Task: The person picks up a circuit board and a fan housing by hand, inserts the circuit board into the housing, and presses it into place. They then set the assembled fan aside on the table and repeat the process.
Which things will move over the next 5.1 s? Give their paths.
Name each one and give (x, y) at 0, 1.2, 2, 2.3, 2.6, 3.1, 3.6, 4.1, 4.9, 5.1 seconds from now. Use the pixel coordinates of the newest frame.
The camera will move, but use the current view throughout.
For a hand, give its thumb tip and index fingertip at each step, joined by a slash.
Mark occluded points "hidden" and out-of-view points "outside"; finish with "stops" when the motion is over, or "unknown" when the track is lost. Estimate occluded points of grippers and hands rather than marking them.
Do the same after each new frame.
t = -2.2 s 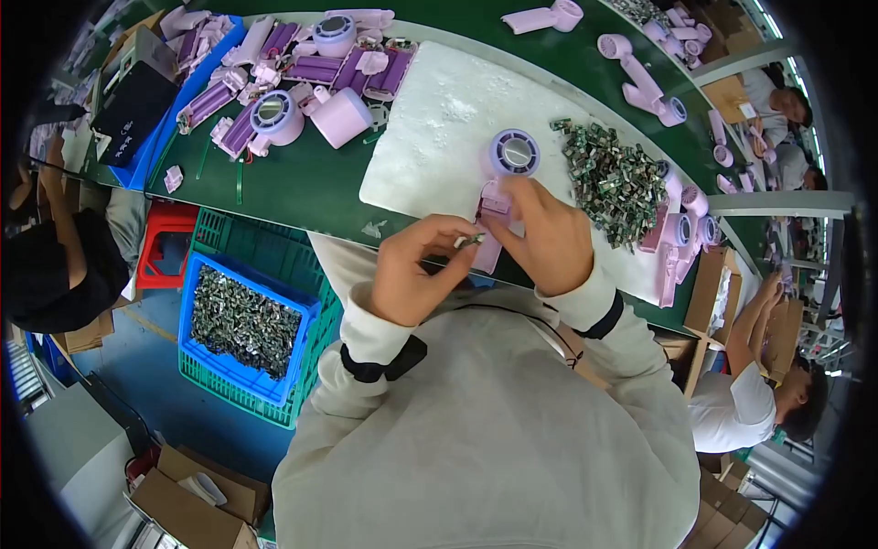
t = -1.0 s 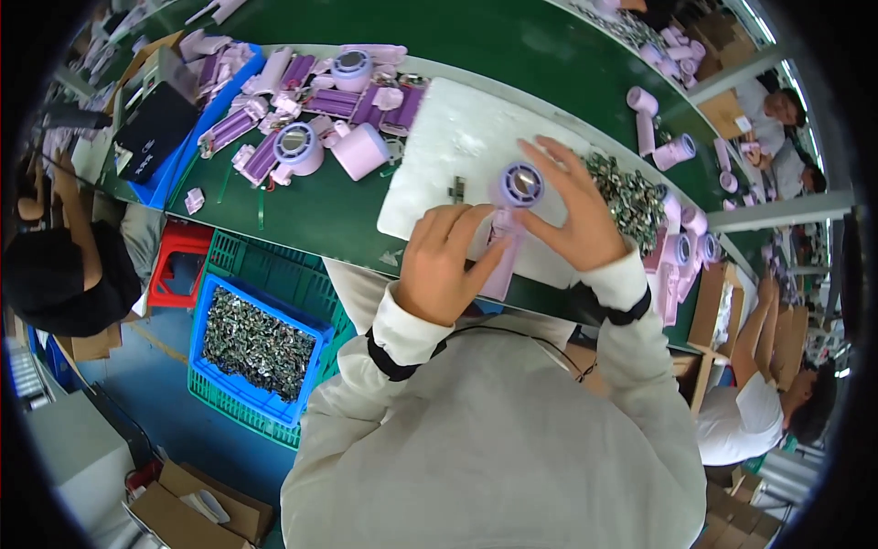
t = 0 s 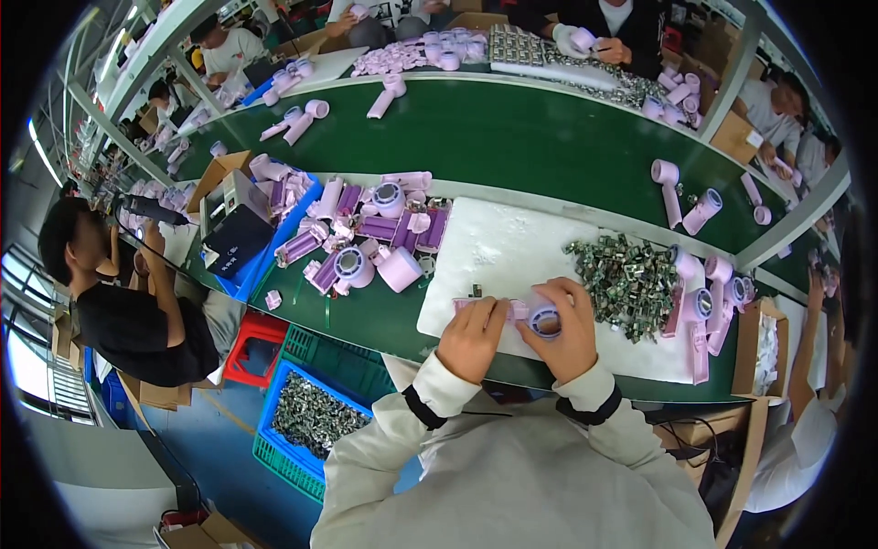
lilac handheld fan housing: (513, 313) (517, 305) (517, 304) (514, 291) (519, 302) (522, 315) (526, 317) (528, 320) (516, 318) (514, 316)
left hand: (493, 331)/(504, 309) (498, 317)/(506, 297) (504, 307)/(509, 293) (501, 299)/(505, 287) (499, 307)/(500, 295) (501, 326)/(506, 313) (496, 328)/(503, 311) (498, 339)/(512, 313) (502, 344)/(511, 322) (492, 344)/(508, 319)
right hand: (522, 329)/(543, 293) (529, 322)/(536, 293) (534, 315)/(537, 289) (529, 307)/(536, 274) (532, 314)/(540, 278) (540, 327)/(543, 288) (547, 328)/(545, 288) (547, 330)/(549, 288) (529, 328)/(547, 295) (522, 325)/(544, 296)

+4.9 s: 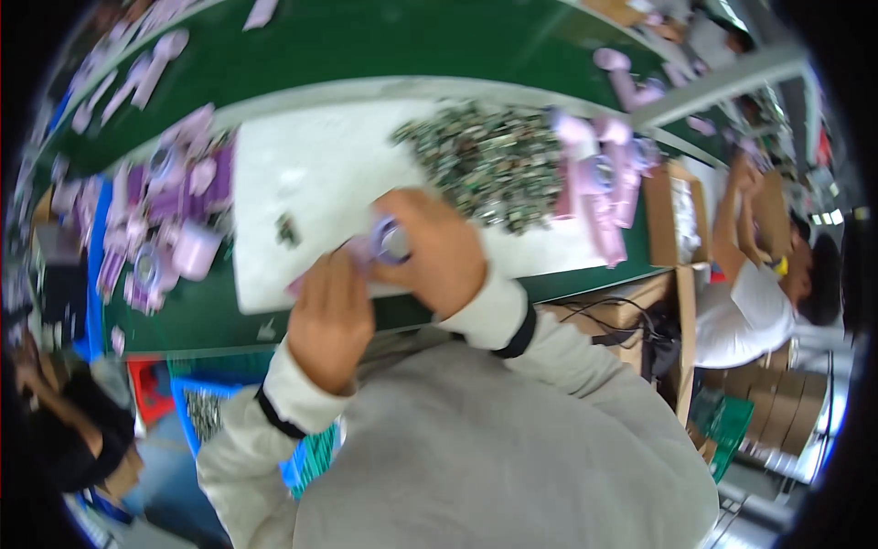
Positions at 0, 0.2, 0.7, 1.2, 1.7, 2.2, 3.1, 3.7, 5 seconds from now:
lilac handheld fan housing: (357, 253) (354, 252) (340, 237) (355, 235) (362, 231) (363, 237) (363, 225) (368, 242) (373, 251)
small green circuit board: (287, 229) (287, 229) (287, 229) (287, 229) (287, 229) (287, 229) (287, 229) (287, 229) (326, 260)
left hand: (350, 291)/(351, 262) (338, 294)/(346, 259) (336, 265)/(336, 247) (347, 247)/(338, 230) (353, 251)/(348, 231) (358, 249)/(355, 233) (345, 233)/(343, 219) (350, 270)/(348, 255) (329, 276)/(319, 249)
right hand: (379, 258)/(389, 211) (369, 258)/(384, 213) (360, 246)/(382, 201) (372, 244)/(392, 197) (381, 243)/(396, 197) (391, 245)/(397, 208) (383, 231)/(384, 188) (365, 264)/(355, 241) (355, 266)/(354, 259)

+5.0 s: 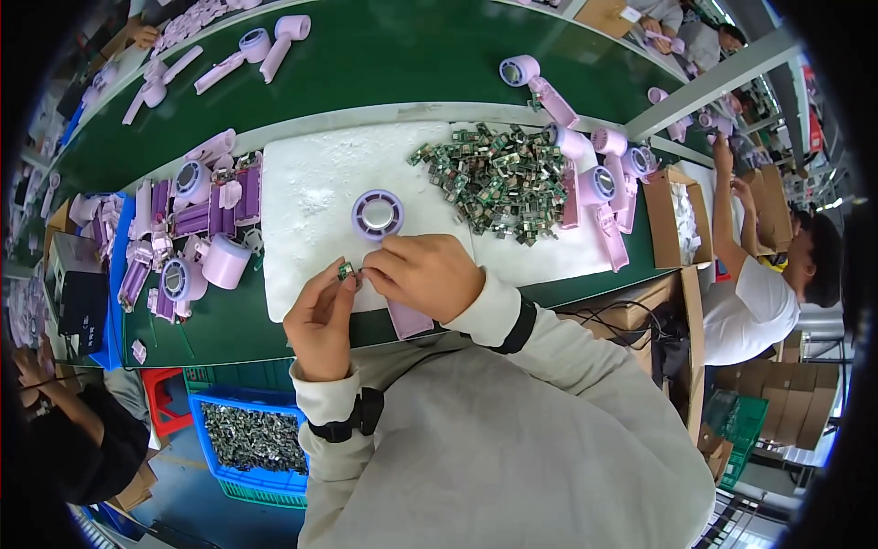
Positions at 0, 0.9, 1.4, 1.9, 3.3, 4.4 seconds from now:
lilac handheld fan housing: (392, 261) (373, 275) (374, 274) (365, 278) (383, 274) (480, 52)
small green circuit board: (347, 272) (359, 276) (362, 276) (351, 274) (359, 288) (480, 39)
left hand: (351, 286)/(340, 262) (364, 284)/(362, 259) (371, 285)/(361, 261) (360, 275)/(356, 253) (377, 288)/(370, 261) (417, 182)/(425, 145)
right hand: (375, 275)/(375, 268) (384, 271)/(380, 260) (388, 278)/(385, 270) (402, 294)/(376, 288) (399, 271)/(396, 262) (483, 46)/(491, 29)

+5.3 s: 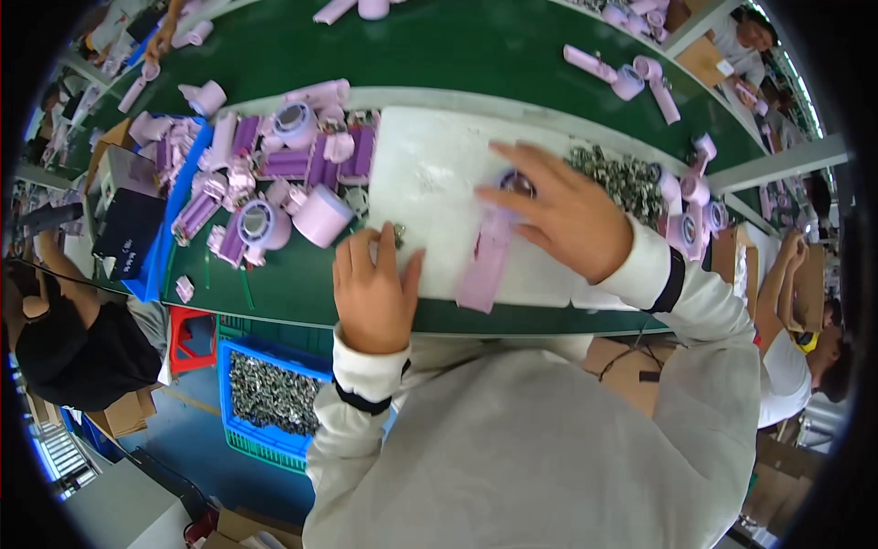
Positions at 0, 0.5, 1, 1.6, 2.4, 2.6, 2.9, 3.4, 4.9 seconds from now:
lilac handheld fan housing: (495, 233) (477, 224) (491, 241) (507, 270) (524, 284) (530, 286) (533, 289) (536, 285) (542, 292)
small green circuit board: (397, 236) (464, 274) (456, 273) (447, 273) (468, 275) (471, 275) (475, 283) (482, 283) (486, 280)
left hand: (398, 254)/(393, 227) (454, 286)/(458, 267) (456, 304)/(467, 288) (443, 275)/(444, 257) (460, 286)/(464, 260) (458, 288)/(466, 264) (461, 293)/(470, 272) (471, 297)/(480, 278) (474, 296)/(480, 273)
right hand: (518, 229)/(486, 196) (466, 250)/(462, 222) (466, 255)/(464, 239) (481, 271)/(480, 256) (492, 288)/(489, 274) (493, 290)/(489, 274) (498, 290)/(494, 273) (502, 294)/(498, 281) (506, 291)/(506, 280)

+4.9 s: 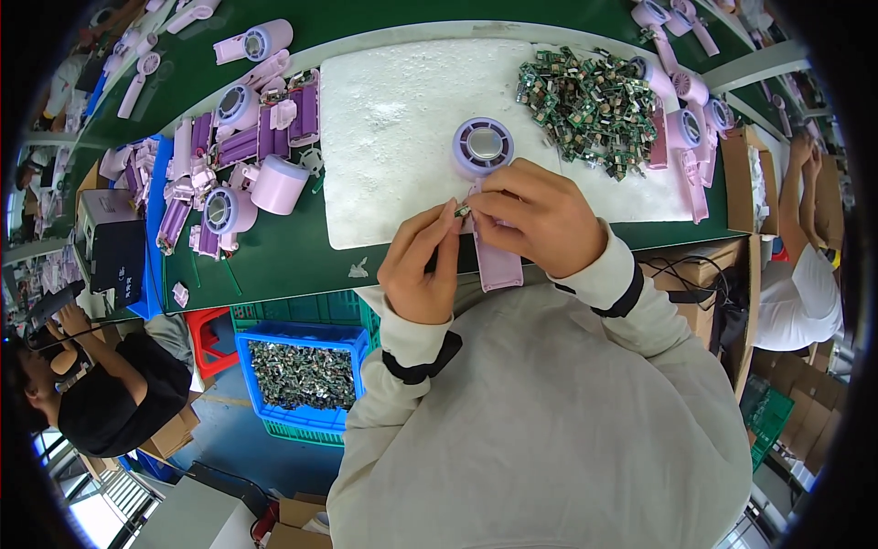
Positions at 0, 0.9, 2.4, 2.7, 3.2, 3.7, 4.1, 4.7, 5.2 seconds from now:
lilac handheld fan housing: (490, 202) outside outside stops
small green circuit board: (462, 210) outside hidden hidden hidden hidden hidden hidden hidden
lilac handheld fan housing: hidden hidden (468, 87) (463, 149) (445, 166) (453, 166) (443, 174) (440, 179) (450, 175)
small green circuit board: hidden hidden (404, 187) (408, 188) (405, 209) (463, 243) (455, 249) (406, 196) (375, 201)
left hand: (455, 230)/(455, 203) (560, 147)/(557, 119) (401, 204)/(396, 180) (417, 205)/(405, 181) (413, 219)/(392, 181) (453, 249)/(455, 221) (452, 257)/(460, 231) (420, 205)/(405, 178) (397, 208)/(383, 185)
right hand: (487, 217)/(481, 205) outside (525, 77)/(501, 72) (486, 220)/(488, 221) (466, 209)/(490, 219) (465, 199)/(433, 186) (442, 195)/(433, 180) (437, 199)/(420, 184) (438, 195)/(430, 178)

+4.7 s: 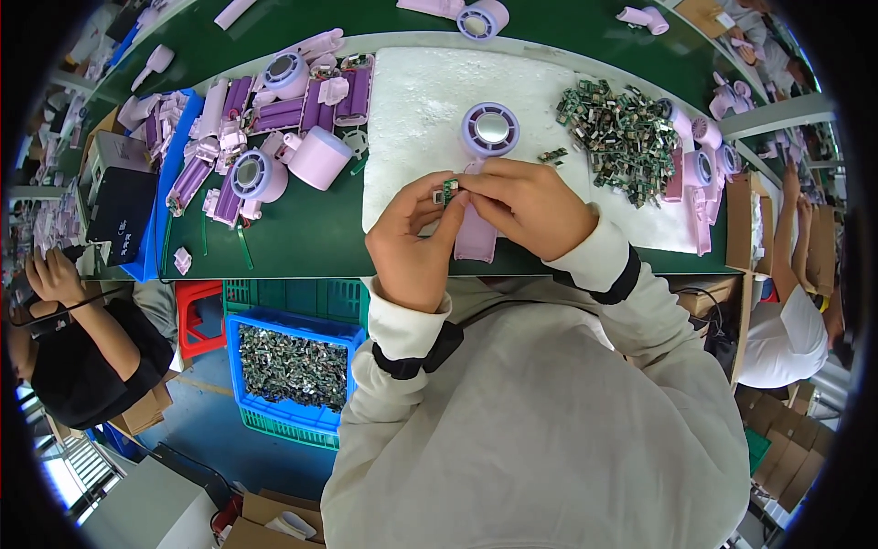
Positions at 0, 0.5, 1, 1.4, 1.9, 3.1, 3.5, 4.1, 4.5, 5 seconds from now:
lilac handheld fan housing: (481, 181) (504, 176) (500, 189) (510, 199) (514, 194) (518, 196) (506, 186) outside outside outside
small green circuit board: (446, 192) (421, 190) (460, 196) (479, 213) (486, 209) (491, 214) (491, 200) outside outside outside
lilac handheld fan housing: (457, 14) (457, 14) (457, 14) (457, 14) (457, 14) (457, 14) (457, 14) (556, 23) (585, 29) (509, 184)
small green circuit board: (553, 156) (553, 156) (553, 156) (553, 156) (553, 156) (553, 156) (553, 156) (553, 156) (500, 164) (426, 180)
left hand: (458, 203)/(448, 174) (435, 203)/(424, 178) (448, 208)/(446, 181) (454, 224)/(462, 197) (464, 224)/(468, 200) (467, 232)/(469, 203) (469, 228)/(476, 197) (534, 178)/(524, 131) (537, 186)/(543, 165) (399, 180)/(404, 171)
right hand: (476, 199)/(462, 182) (477, 197)/(472, 179) (476, 201)/(477, 189) (490, 211)/(490, 202) (505, 233)/(500, 221) (499, 215)/(497, 201) (495, 219)/(496, 200) (495, 2)/outside (599, 72)/(599, 32) (541, 160)/(497, 132)

